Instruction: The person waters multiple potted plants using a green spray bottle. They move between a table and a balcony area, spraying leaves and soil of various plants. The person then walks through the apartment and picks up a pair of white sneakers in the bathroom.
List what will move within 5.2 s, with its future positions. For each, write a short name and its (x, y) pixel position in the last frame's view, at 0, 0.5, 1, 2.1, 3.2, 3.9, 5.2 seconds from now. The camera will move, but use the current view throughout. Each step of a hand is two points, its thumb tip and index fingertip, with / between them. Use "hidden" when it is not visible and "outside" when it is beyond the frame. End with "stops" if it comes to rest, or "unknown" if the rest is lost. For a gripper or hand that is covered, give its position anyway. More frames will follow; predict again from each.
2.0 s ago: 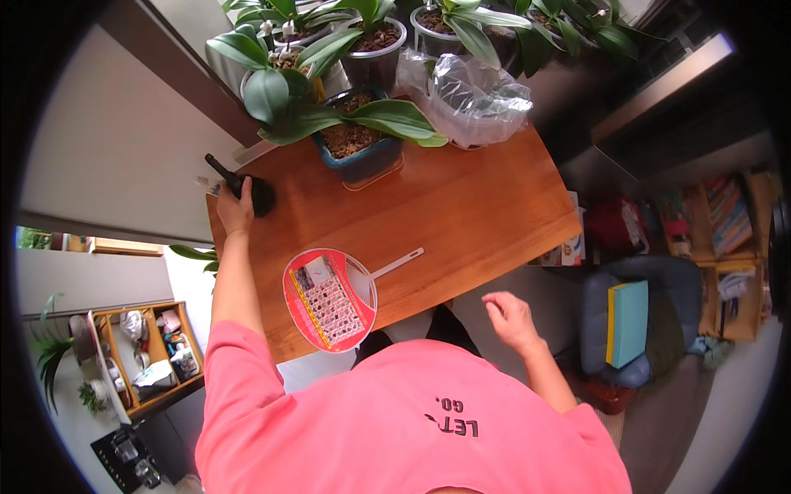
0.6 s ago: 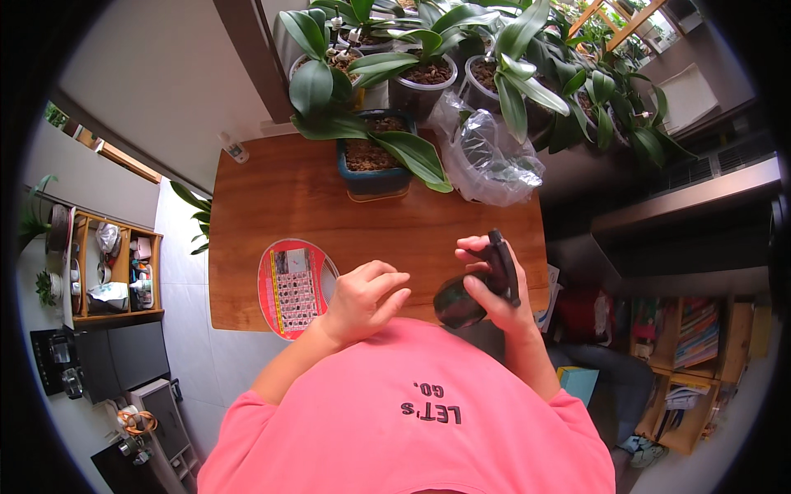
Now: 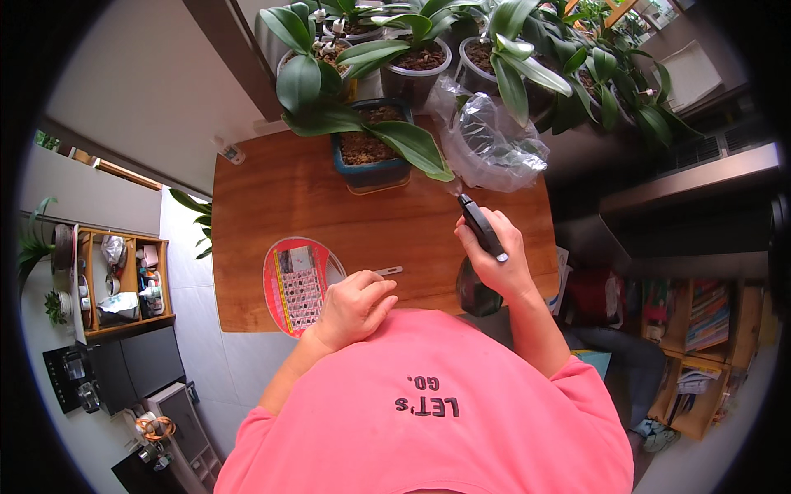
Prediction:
green spray bottle with black trigger: (478, 277) (499, 288) (435, 268) (392, 192) (391, 108) (393, 108) (389, 124)
left hand: (390, 299)/(392, 285) (392, 302)/(392, 289) (390, 305)/(392, 291) (282, 117)/(284, 116) (357, 35)/(354, 24) (358, 33)/(353, 24) (314, 44)/(333, 34)
right hand: (464, 231)/(466, 224) (483, 244)/(486, 239) (402, 223)/(407, 216) (363, 127)/(369, 127) (348, 49)/(362, 62) (353, 45)/(362, 58) (342, 67)/(354, 73)

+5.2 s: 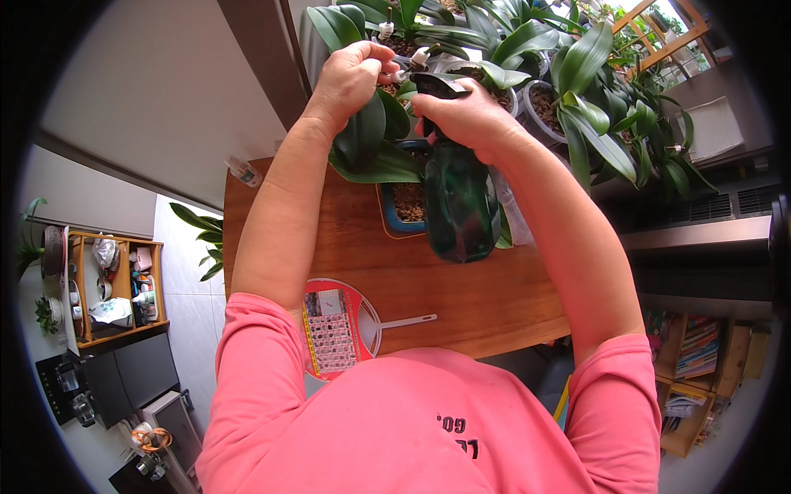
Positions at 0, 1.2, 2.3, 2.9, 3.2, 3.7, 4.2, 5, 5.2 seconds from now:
green spray bottle with black trigger: (459, 183) (465, 125) (473, 122) (464, 156) (451, 160) (443, 160) (438, 160) (503, 286) (551, 326)
left hand: (372, 64)/(394, 55) (372, 38)/(376, 10) (369, 35)/(375, 9) (368, 27)/(368, 28) (376, 26)/(373, 33) (373, 21)/(372, 28) (362, 11)/(377, 29) (297, 45)/(350, 50) (300, 180)/(327, 204)
right hand: (412, 105)/(418, 110) (408, 30)/(413, 47) (405, 30)/(417, 47) (392, 80)/(403, 85) (390, 79)/(399, 88) (387, 79)/(402, 86) (384, 79)/(403, 87) (461, 217)/(474, 206) (544, 290)/(548, 268)

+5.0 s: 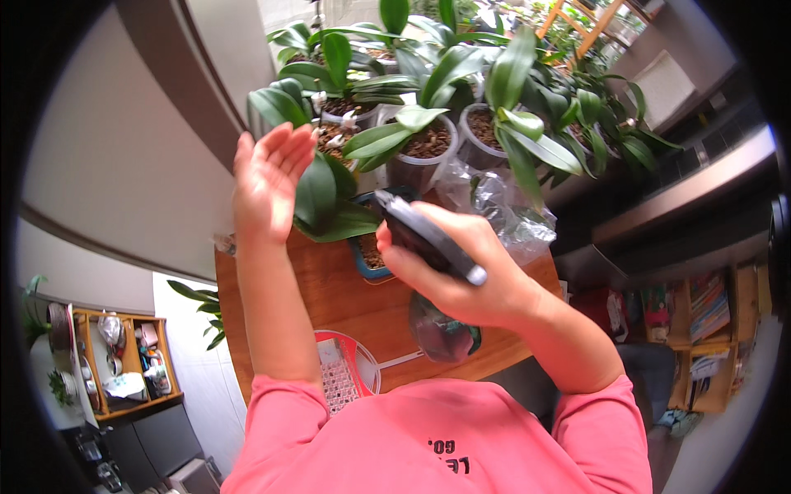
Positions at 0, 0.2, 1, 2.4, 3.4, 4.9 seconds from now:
green spray bottle with black trigger: (442, 309) (506, 333) (612, 326) (664, 192) (653, 173) (648, 165)
left hand: (243, 135)/(289, 128) (269, 252)/(294, 268) (408, 349)/(405, 365) (611, 100)/(610, 92) (618, 118)/(609, 105) (619, 118)/(612, 106)
right hand: (391, 259)/(403, 247) (491, 302)/(489, 282) (620, 296)/(618, 290) (661, 153)/(657, 159) (642, 133)/(640, 137) (636, 126)/(634, 131)

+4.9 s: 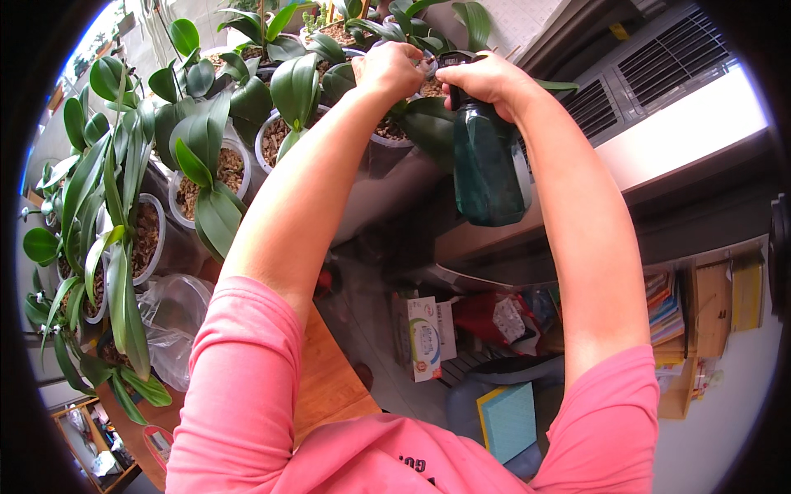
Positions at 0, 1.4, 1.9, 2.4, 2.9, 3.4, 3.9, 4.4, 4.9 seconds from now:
green spray bottle with black trigger: (483, 148) (457, 422) (407, 462) outside outside outside outside hidden hidden
left hand: (427, 69)/(416, 53) (280, 449)/(275, 467) outside outside outside outside outside outside outside
right hand: (440, 76)/(439, 86) (451, 406)/(453, 399) (390, 451)/(392, 443) outside outside outside outside unknown

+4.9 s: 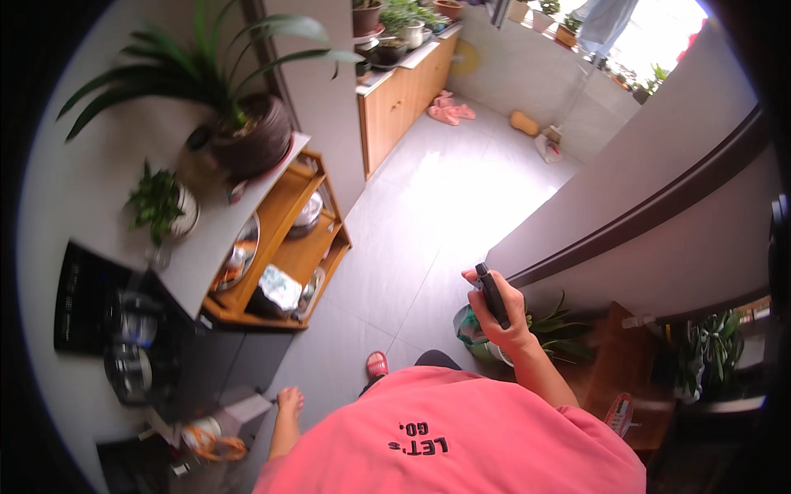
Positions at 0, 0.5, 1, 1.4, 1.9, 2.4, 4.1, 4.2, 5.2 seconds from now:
green spray bottle with black trigger: (478, 317) (491, 175) (538, 118) (561, 111) (608, 133) (617, 147) (702, 188) (703, 191) (697, 242)
left hand: (296, 388)/(298, 390) (357, 208)/(356, 213) (451, 105)/(451, 109) (579, 33)/(591, 36) (597, 18)/(603, 22) (630, 63)/(630, 60) (709, 236)/(707, 243) (713, 239)/(711, 248) (728, 283)/(713, 299)
right hand: (473, 295)/(472, 278) (488, 163)/(489, 155) (542, 112)/(545, 110) (566, 110)/(570, 110) (612, 133)/(615, 136) (622, 152)/(624, 157) (712, 196)/(706, 202) (714, 201)/(708, 207) (710, 269)/(706, 267)

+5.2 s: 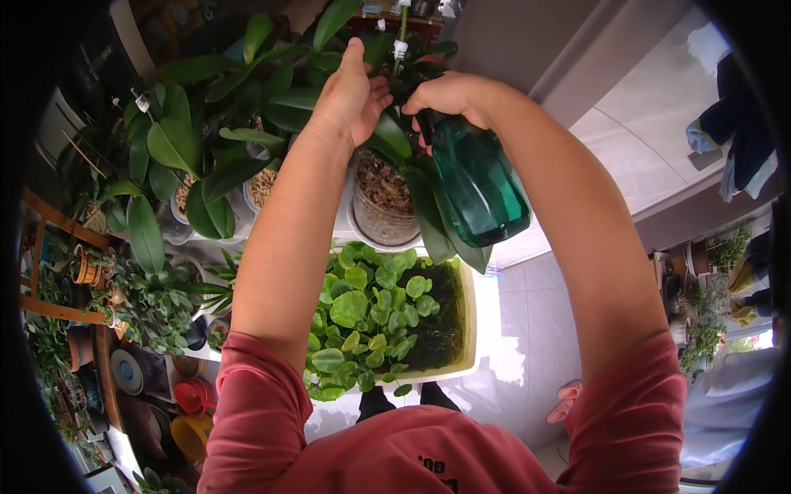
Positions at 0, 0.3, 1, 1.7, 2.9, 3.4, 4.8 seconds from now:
green spray bottle with black trigger: (475, 170) (474, 168) (474, 156) (467, 127) (466, 71) (471, 67) (416, 448)
left hand: (357, 40)/(367, 69) (353, 41)/(369, 67) (349, 24)/(366, 45) (367, 5)/(397, 28) outside outside (232, 445)/(239, 449)
right hand: (402, 110)/(412, 124) (401, 113)/(413, 126) (409, 89)/(417, 102) (406, 56)/(413, 69) (416, 1)/(418, 13) (414, 1)/(417, 11) (395, 434)/(379, 407)

